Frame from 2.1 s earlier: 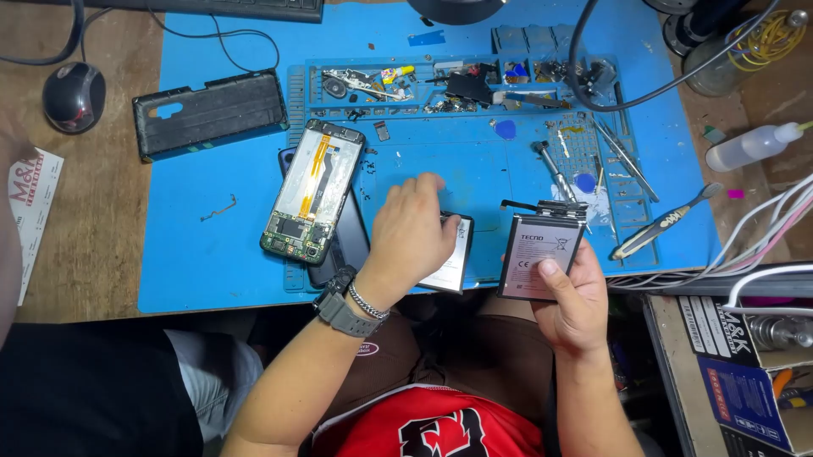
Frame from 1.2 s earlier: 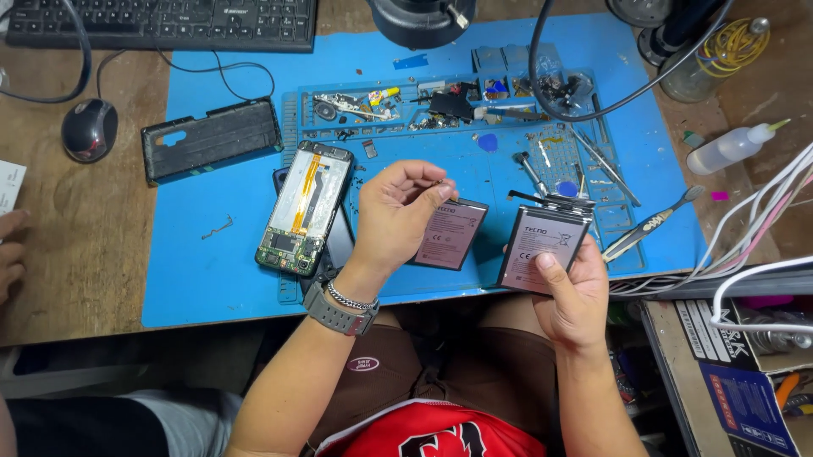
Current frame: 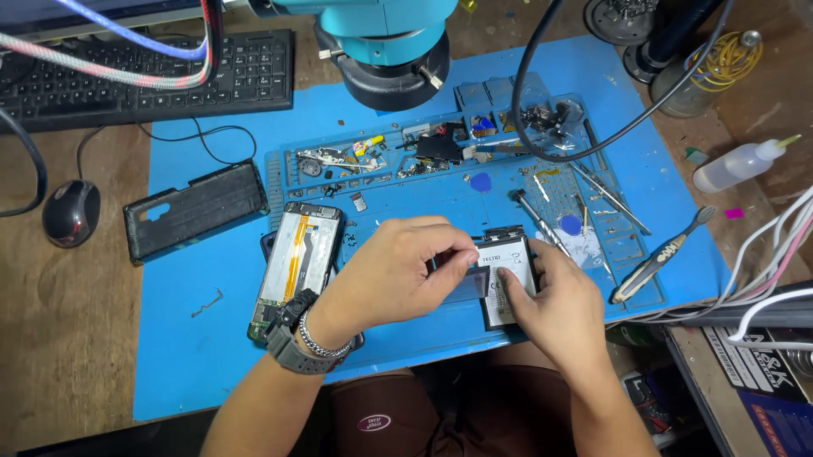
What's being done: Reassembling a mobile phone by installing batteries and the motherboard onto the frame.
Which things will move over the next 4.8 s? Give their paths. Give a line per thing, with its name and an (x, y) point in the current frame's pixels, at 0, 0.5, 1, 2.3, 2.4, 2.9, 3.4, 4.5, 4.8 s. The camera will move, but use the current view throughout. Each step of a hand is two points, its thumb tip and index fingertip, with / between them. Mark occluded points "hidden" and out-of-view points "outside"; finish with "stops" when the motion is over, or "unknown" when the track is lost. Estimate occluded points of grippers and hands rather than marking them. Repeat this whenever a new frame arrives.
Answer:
Tecno battery with short orange connector: (462, 283) (465, 284) (480, 308) (455, 321) (454, 320) (472, 300) (476, 313) (470, 298) (473, 294)
left hand: (472, 253)/(478, 262) (464, 269)/(467, 262) (461, 279)/(449, 285) (452, 283)/(444, 307) (454, 297)/(445, 316) (464, 307)/(444, 317) (462, 310)/(460, 316) (468, 290)/(468, 276) (468, 288)/(470, 271)
right hand: (502, 270)/(531, 244) (475, 279)/(469, 274) (483, 302)/(471, 291) (479, 308)/(462, 305) (477, 314)/(461, 310) (487, 309)/(460, 312) (495, 311)/(477, 314) (454, 309)/(472, 291) (467, 303)/(478, 285)

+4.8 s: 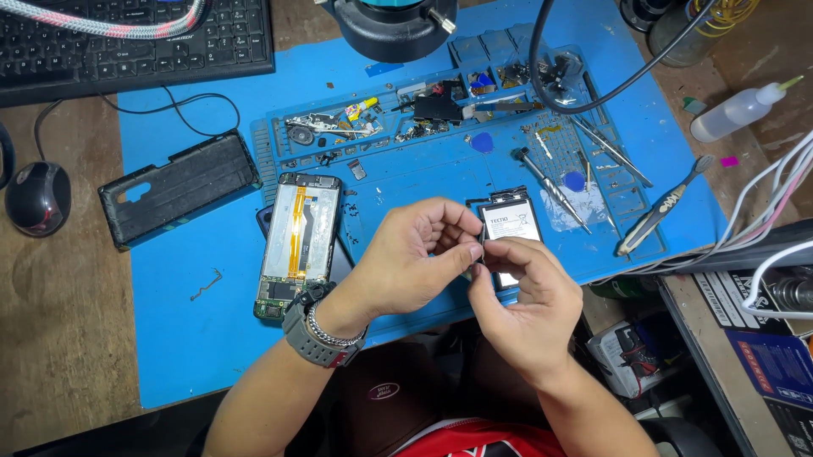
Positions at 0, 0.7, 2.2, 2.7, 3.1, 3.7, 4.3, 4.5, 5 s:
Tecno battery with short orange connector: (484, 255) (448, 284) (435, 255) stops
Tecno battery with long black connector: (512, 234) (512, 234) (510, 247) stops
left hand: (479, 249)/(480, 232) (456, 248)/(465, 247) (435, 232)/(449, 206) (420, 208)/(444, 218) (432, 217)/(444, 217) (429, 209)/(436, 222) (429, 209)/(439, 223) (424, 212)/(439, 226) (429, 218)/(441, 226)
right hand: (478, 265)/(489, 246) (452, 272)/(453, 267) (519, 235)/(532, 214) (522, 237)/(534, 216) (520, 239)/(532, 218) (516, 240)/(530, 219) (528, 221)/(528, 214) (519, 219)/(523, 215) (515, 225)/(521, 220)

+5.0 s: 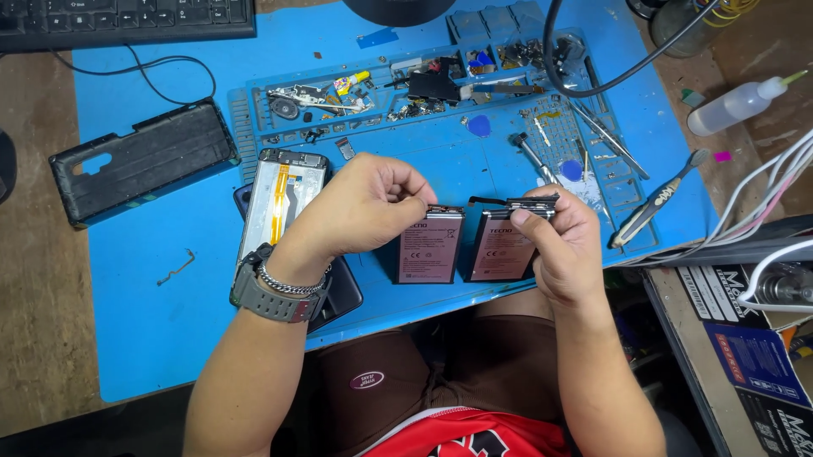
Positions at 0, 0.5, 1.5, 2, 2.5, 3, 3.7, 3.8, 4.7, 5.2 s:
Tecno battery with short orange connector: (428, 246) (431, 246) (424, 251) (428, 246) (456, 268) (459, 273) (467, 290) (467, 284) (470, 284) (491, 285)
Tecno battery with long black connector: (507, 242) (508, 242) (512, 241) (503, 233) (499, 217) stops
left hand: (424, 204)/(437, 214) (422, 206)/(437, 210) (422, 150)/(444, 207) (424, 214)/(442, 196) (444, 208)/(449, 217) (448, 216)/(436, 234) (464, 265)/(457, 253) (461, 256)/(455, 252) (449, 239)/(455, 247) (443, 281)/(472, 256)
right hand: (512, 214)/(518, 209) (517, 211)/(522, 208) (561, 221)/(552, 234) (524, 191)/(530, 170) (460, 246)/(453, 256) (465, 245)/(454, 252) (470, 274)/(463, 277) (469, 269)/(462, 273) (486, 260)/(480, 261) (505, 262)/(499, 255)

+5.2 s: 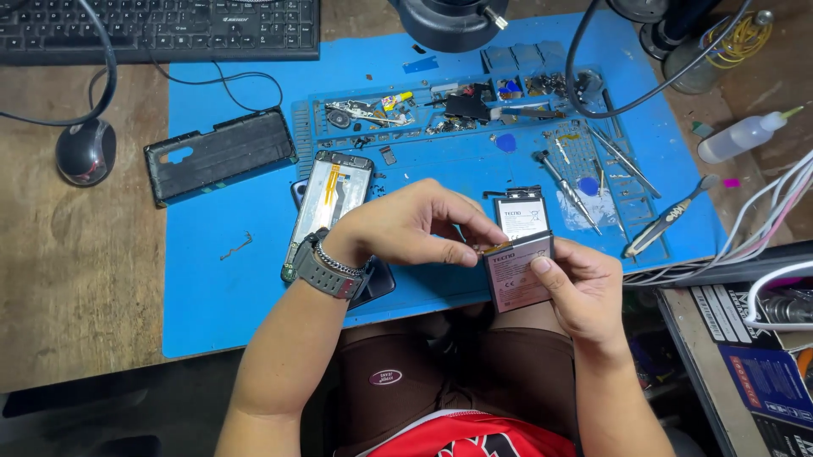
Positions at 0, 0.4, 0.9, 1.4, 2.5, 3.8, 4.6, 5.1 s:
Tecno battery with short orange connector: (521, 272) (510, 273) (511, 276) (509, 273) (484, 332) (469, 352) (462, 337) (462, 336)
opened phone with exposed motherboard: (329, 213) (329, 213) (329, 213) (333, 221) (405, 296) (466, 330) (454, 315) (452, 315)
left hand: (481, 259)/(507, 240) (503, 255)/(506, 235) (489, 257)/(483, 250) (345, 279)/(274, 257) (386, 236)/(403, 248) (449, 324)/(466, 296) (439, 311)/(448, 283) (443, 316)/(444, 283)
right hand: (532, 257)/(527, 251) (517, 259)/(514, 261) (524, 262)/(521, 258) (526, 253)/(522, 251) (507, 327)/(495, 301) (487, 348)/(508, 354) (484, 379)/(485, 306) (486, 366)/(472, 310)

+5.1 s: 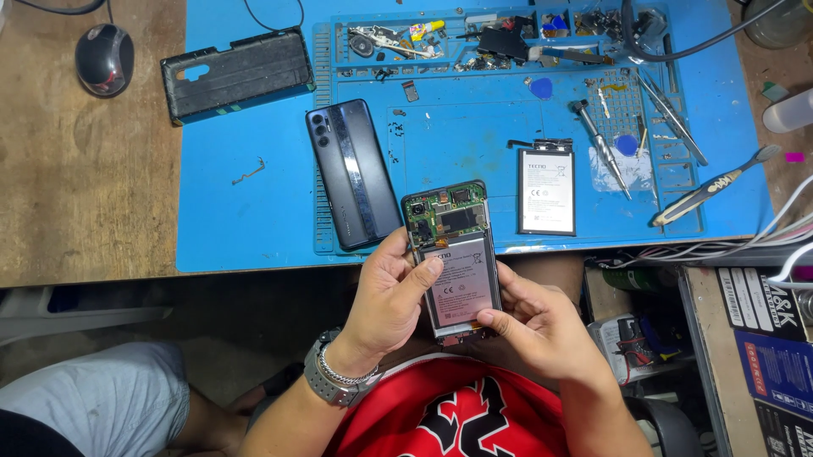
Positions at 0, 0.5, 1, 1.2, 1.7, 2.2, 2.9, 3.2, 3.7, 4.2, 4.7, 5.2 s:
Tecno battery with short orange connector: (459, 283) (466, 302) (465, 309) (467, 308) (474, 308) (479, 311) (470, 311) (474, 312) (481, 310) (480, 307) (481, 306) (477, 317)
opened phone with exposed motherboard: (452, 263) (463, 280) (469, 280) (472, 279) (475, 280) (480, 286) (467, 285) (472, 286) (480, 285) (479, 280) (480, 279) (475, 291)
left hand: (440, 260)/(446, 228) (463, 268)/(471, 247) (474, 282)/(484, 255) (475, 283)/(485, 258) (476, 285)/(488, 262) (478, 294)/(491, 266) (472, 267)/(481, 262) (475, 284)/(486, 254) (477, 291)/(491, 261) (476, 289)/(489, 263) (481, 285)/(490, 262) (481, 282)/(493, 251)
right hand: (479, 315)/(473, 260) (491, 289)/(511, 240) (486, 283)/(498, 268) (487, 281)/(494, 282) (494, 288)/(503, 281) (502, 294)/(533, 282) (492, 284)/(508, 241) (498, 288)/(512, 249) (497, 291)/(506, 260) (497, 285)/(500, 262) stops

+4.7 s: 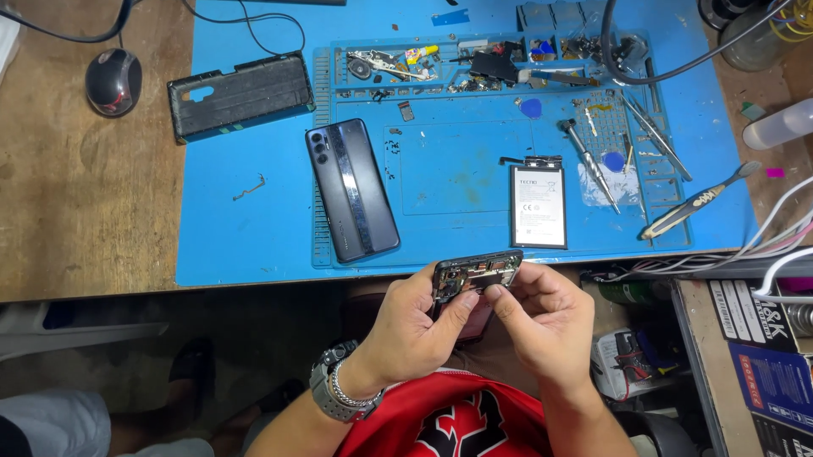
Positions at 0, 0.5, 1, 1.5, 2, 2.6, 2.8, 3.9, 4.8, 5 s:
Tecno battery with short orange connector: (475, 317) (471, 328) (474, 326) (482, 301) (525, 287) hidden hidden hidden hidden hidden
opened phone with exposed motherboard: (474, 291) (470, 303) (472, 302) (476, 279) (505, 275) (473, 189) (469, 177) (465, 173) (470, 178) (474, 174)
left hand: (474, 296)/(483, 274) (474, 293)/(486, 263) (477, 286)/(491, 275) (480, 264)/(482, 247) (491, 274)/(501, 235) (467, 174)/(457, 144) (463, 165)/(451, 137) (469, 143)/(453, 130) (403, 58)/(468, 81) (403, 54)/(469, 78)
right hand: (490, 290)/(495, 272) (490, 295)/(491, 270) (485, 284)/(498, 275) (493, 277)/(489, 265) (514, 247)/(494, 251) (499, 189)/(476, 179) (498, 178)/(488, 169) (507, 175)/(497, 167) (521, 183)/(516, 163) (528, 181)/(528, 162)

